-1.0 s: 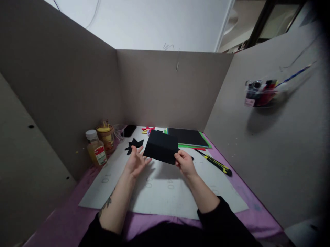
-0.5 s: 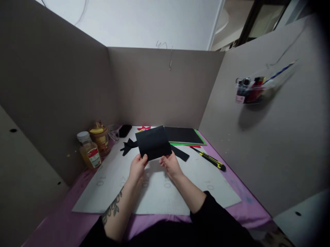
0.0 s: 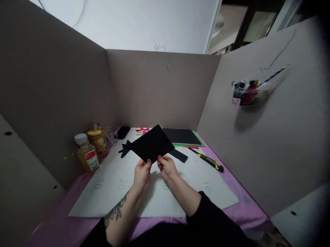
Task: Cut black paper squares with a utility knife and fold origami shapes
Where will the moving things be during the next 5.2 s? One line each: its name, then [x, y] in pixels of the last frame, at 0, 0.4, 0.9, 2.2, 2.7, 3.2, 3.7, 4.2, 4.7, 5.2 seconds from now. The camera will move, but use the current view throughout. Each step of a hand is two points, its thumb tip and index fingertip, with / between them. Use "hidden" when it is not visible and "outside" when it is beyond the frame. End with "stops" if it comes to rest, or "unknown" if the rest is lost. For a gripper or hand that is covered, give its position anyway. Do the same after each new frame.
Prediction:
black paper sheet: [153, 144] [142, 141] [149, 158] [154, 156] [155, 155] [152, 153] [151, 151] [152, 154] stops
black paper strip: [178, 156] [178, 156] [175, 153] hidden hidden hidden hidden hidden [152, 163] [152, 163]
left hand: [152, 158]/[151, 156] [139, 154]/[137, 153] [143, 166]/[143, 153] [143, 163]/[145, 156] [142, 164]/[142, 167] [142, 160]/[139, 166] [141, 160]/[138, 165] [140, 162]/[139, 166] stops
right hand: [157, 156]/[159, 160] [181, 148]/[183, 149] [180, 157]/[184, 154] [163, 159]/[164, 158] [164, 160]/[163, 155] [166, 156]/[167, 152] [167, 157]/[164, 150] [163, 156]/[165, 158] stops

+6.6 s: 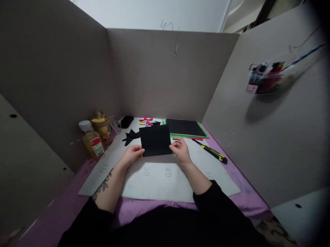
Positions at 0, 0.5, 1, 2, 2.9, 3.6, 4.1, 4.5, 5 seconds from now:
black paper sheet: [156, 140] [157, 145] [157, 149] [155, 143] [156, 142] [153, 131] [149, 130] [152, 132] [148, 133]
black paper strip: hidden hidden hidden [155, 151] hidden hidden hidden hidden [146, 141]
left hand: [145, 150]/[142, 154] [146, 153]/[140, 155] [146, 153]/[141, 155] [143, 152]/[142, 156] [150, 155]/[149, 153] [152, 148]/[149, 146] stops
right hand: [170, 145]/[173, 139] [170, 149]/[173, 145] [170, 150]/[174, 147] [166, 145]/[169, 150] [166, 146]/[171, 151] [158, 147]/[159, 145] [170, 136]/[173, 140] [165, 143]/[167, 145] [152, 150]/[153, 150]

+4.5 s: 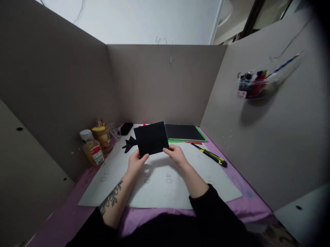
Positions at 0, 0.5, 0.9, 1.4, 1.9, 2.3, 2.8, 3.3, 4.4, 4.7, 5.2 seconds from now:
black paper sheet: [152, 139] [147, 140] [150, 140] [148, 147] [152, 142] [150, 155] [138, 145] [151, 159] [152, 158] [152, 158] [155, 160]
black paper strip: hidden [141, 148] [141, 149] [141, 150] [141, 152] [157, 149] [175, 147] [178, 149] stops
yellow and black utility knife: [211, 155] [211, 155] [211, 155] [211, 155] [211, 155] [211, 155] [211, 155] [205, 152] [193, 150] [197, 155] [197, 155]
left hand: [149, 154]/[147, 152] [151, 154]/[148, 154] [133, 149]/[128, 148] [146, 151]/[145, 156] [122, 146]/[128, 144] [138, 149]/[141, 148] [128, 147]/[128, 143] [140, 150]/[135, 142] [156, 171]/[157, 155] [157, 170]/[158, 154] [144, 153]/[143, 151]
right hand: [164, 148]/[167, 151] [152, 157]/[153, 156] [156, 157]/[158, 157] [154, 158]/[156, 159] [157, 159]/[161, 159] [162, 160]/[165, 161] [186, 146]/[189, 143] [209, 155]/[209, 152] [194, 153]/[193, 149] [171, 156]/[169, 150] [168, 157]/[168, 156]

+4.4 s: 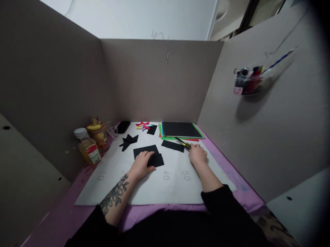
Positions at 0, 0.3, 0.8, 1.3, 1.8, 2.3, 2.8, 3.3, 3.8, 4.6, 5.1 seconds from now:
black paper sheet: [150, 156] [149, 156] [152, 157] [153, 150] [150, 148] [149, 147] [152, 150] [155, 156] [149, 151] [151, 136] [147, 135]
black paper sheet with folded edge: hidden hidden hidden hidden hidden hidden hidden [158, 142] [176, 126] [170, 134] [170, 134]
left hand: [154, 168]/[155, 153] [154, 167]/[155, 152] [141, 151]/[140, 149] [142, 151]/[139, 143] [139, 149]/[137, 145] [138, 149]/[136, 145] [140, 150]/[139, 147] [146, 152]/[144, 154] [139, 148]/[138, 150] [149, 151]/[145, 150] [148, 153]/[143, 149]
right hand: [191, 150]/[190, 146] [168, 154]/[166, 148] [165, 154]/[165, 153] [166, 151]/[167, 148] [162, 155]/[164, 143] [163, 155]/[163, 143] [163, 154]/[164, 154] [170, 147]/[172, 152] [180, 131]/[177, 137] [149, 151]/[151, 154] [160, 143]/[164, 147]

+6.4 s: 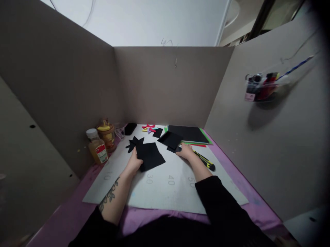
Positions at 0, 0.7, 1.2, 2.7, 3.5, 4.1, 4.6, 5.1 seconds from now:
black paper sheet: [154, 147] [153, 153] [157, 151] [159, 149] [160, 166] [158, 148] [154, 154] [153, 155]
black paper strip: [174, 150] hidden hidden hidden hidden hidden [180, 144] [182, 147]
right hand: [177, 153]/[181, 146] [160, 155]/[160, 147] [167, 156]/[169, 157] [170, 154]/[174, 155] [177, 156]/[174, 155] [170, 156]/[171, 149] [189, 147]/[190, 145] [207, 158]/[208, 156]

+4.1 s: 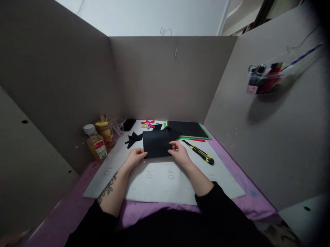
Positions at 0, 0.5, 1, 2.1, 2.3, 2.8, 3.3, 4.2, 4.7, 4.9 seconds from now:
black paper sheet: [157, 143] [153, 149] stops
yellow and black utility knife: [200, 153] [200, 153] [203, 150] [182, 151] [182, 154] [182, 155] [180, 157] [180, 159] [179, 161] [177, 162]
left hand: [148, 152]/[143, 156] [144, 154]/[142, 154] [143, 150]/[139, 145] [158, 160]/[156, 147] [157, 158]/[158, 150] [156, 155]/[159, 150] stops
right hand: [169, 151]/[170, 144] [188, 141]/[189, 140] [205, 152]/[207, 150] [186, 153]/[179, 149] [185, 155]/[178, 151] [184, 157]/[176, 154] [184, 158]/[176, 155] [185, 160]/[177, 155] [184, 160]/[176, 156] [182, 160]/[174, 156]

